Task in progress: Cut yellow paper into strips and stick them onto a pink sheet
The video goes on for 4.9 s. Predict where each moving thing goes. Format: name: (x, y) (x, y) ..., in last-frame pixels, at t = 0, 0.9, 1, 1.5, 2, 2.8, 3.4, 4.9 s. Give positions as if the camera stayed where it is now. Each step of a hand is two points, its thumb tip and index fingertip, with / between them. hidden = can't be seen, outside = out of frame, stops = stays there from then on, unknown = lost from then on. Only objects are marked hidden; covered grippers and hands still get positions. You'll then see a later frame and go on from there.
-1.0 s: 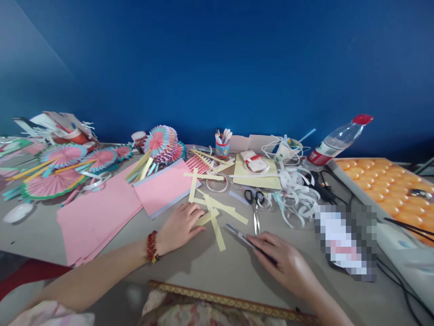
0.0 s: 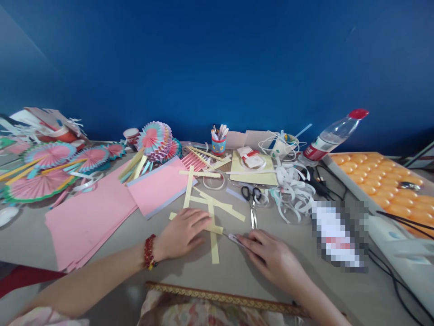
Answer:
utility knife: (236, 239) (232, 240) (231, 240) (225, 240) (224, 240) (221, 238) (221, 238) (226, 239)
yellow paper strip: (214, 234) (214, 234) (214, 234) (214, 234) (214, 234) (214, 234) (214, 234) (229, 219)
left hand: (208, 240)/(215, 223) (208, 270)/(222, 228) (208, 272)/(222, 228) (208, 268)/(222, 228) (200, 262)/(214, 224) unknown
right hand: (250, 247)/(238, 240) (247, 249)/(232, 240) (246, 249)/(232, 240) (238, 251)/(227, 242) (238, 250)/(225, 239) (237, 250)/(222, 237) (238, 251)/(224, 238) (241, 247)/(227, 238)

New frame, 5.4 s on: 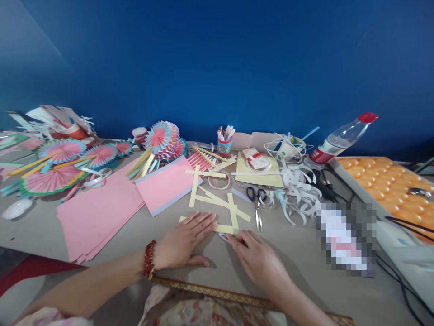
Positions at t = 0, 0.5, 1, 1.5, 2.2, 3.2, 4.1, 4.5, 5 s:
utility knife: (225, 237) (221, 237) (218, 237) (210, 235) (208, 234) (198, 233) (185, 238) (213, 264) (265, 233)
yellow paper strip: (234, 218) (234, 218) (234, 218) (234, 218) (234, 218) (241, 221) (240, 223) (240, 223) (250, 212)
left hand: (210, 267)/(219, 224) (208, 265)/(218, 223) (198, 258)/(210, 222) (199, 259)/(211, 221) (190, 252)/(204, 217) (173, 224)/(191, 213) (174, 224)/(190, 211) (194, 228)/(198, 217) (200, 221)/(198, 222)
right hand: (241, 248)/(227, 237) (236, 249)/(223, 236) (233, 251)/(220, 236) (225, 248)/(214, 234) (223, 248)/(212, 233) (211, 244)/(201, 232) (198, 251)/(189, 240) (232, 272)/(215, 263) (282, 243)/(266, 235)

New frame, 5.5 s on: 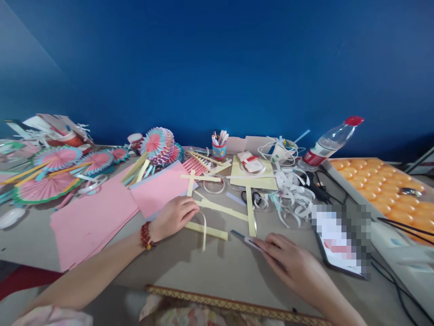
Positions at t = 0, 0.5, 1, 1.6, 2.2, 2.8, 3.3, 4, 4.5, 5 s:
utility knife: (251, 243) (250, 245) (251, 242) (247, 238) (241, 241) (239, 239) (233, 238) (227, 239) (226, 239) (219, 238)
folded yellow paper strip: (205, 230) (209, 231) (203, 248) (203, 231) (203, 229) (201, 227) stops
yellow paper strip: (203, 220) (208, 208) stops
left hand: (197, 210)/(198, 212) (206, 222)/(206, 212) (202, 250)/(206, 253) (200, 235)/(215, 226) (203, 233)/(215, 230) (208, 260)/(222, 230) (208, 262)/(222, 229) (207, 267)/(221, 229) (198, 264)/(213, 227) (198, 266)/(212, 227)
right hand: (267, 252)/(252, 242) (266, 256)/(251, 244) (268, 254)/(253, 240) (263, 251)/(249, 238) (256, 249)/(241, 239) (253, 247)/(239, 238) (248, 245)/(234, 238) (242, 248)/(229, 238) (242, 249)/(229, 238) (236, 250)/(222, 238)

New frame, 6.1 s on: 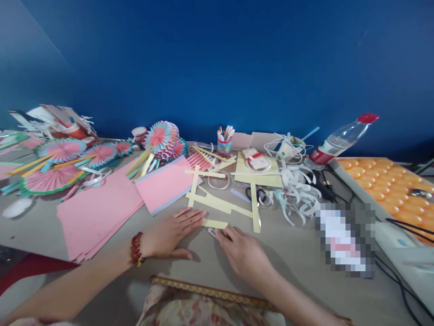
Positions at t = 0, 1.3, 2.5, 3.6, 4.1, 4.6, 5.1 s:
utility knife: (214, 233) (200, 230) (210, 234) (210, 233) (210, 235) (198, 241) (220, 266)
folded yellow paper strip: (206, 222) hidden (220, 225) stops
right hand: (228, 245)/(216, 232) (214, 244)/(203, 230) (226, 248)/(213, 234) (227, 247)/(214, 234) (226, 249)/(213, 236) (216, 253)/(203, 243) (237, 274)/(224, 267)

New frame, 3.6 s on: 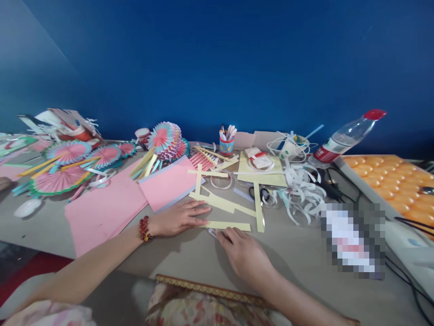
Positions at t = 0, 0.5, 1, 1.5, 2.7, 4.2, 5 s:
utility knife: (214, 233) (213, 235) (202, 240) (224, 265) (249, 253) (252, 240) (245, 243)
folded yellow paper strip: (223, 225) (223, 225) (223, 225) (224, 225) (222, 224) (202, 240) (204, 228)
yellow paper strip: hidden hidden hidden hidden hidden (229, 223) (222, 216)
left hand: (195, 225)/(211, 224) (194, 223)/(211, 224) (193, 222)/(211, 223) (206, 225)/(207, 222) (207, 216)/(206, 219) (215, 232)/(217, 226) (214, 233)/(221, 235)
right hand: (231, 246)/(217, 233) (230, 248)/(216, 235) (220, 252)/(206, 242) (241, 274)/(228, 267) (267, 264)/(250, 252) (269, 250)/(253, 241) (263, 250)/(247, 241)

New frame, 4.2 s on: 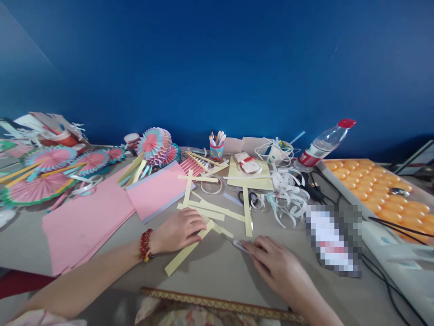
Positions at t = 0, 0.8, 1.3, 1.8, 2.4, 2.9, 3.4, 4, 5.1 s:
utility knife: (241, 245) (234, 248) (234, 251) (228, 250) (224, 251) (220, 251) (216, 249) (206, 247) (202, 232)
folded yellow paper strip: (191, 247) (193, 235) (192, 235) (192, 235) (192, 235) (193, 236) (195, 236) (196, 237) (194, 223)
yellow paper strip: (218, 228) (210, 221) stops
left hand: (204, 239)/(206, 232) (203, 239)/(210, 241) (203, 283)/(220, 239) (203, 288)/(220, 239) (203, 288)/(220, 238) (201, 275)/(217, 232) (191, 277)/(208, 236) (187, 272)/(204, 231) (189, 253)/(203, 215)
right hand: (257, 254)/(241, 246) (251, 255)/(236, 246) (249, 259)/(235, 251) (244, 259)/(229, 250) (240, 264)/(225, 251) (236, 266)/(220, 251) (233, 265)/(218, 249) (221, 258)/(208, 246) (216, 240)/(205, 232)

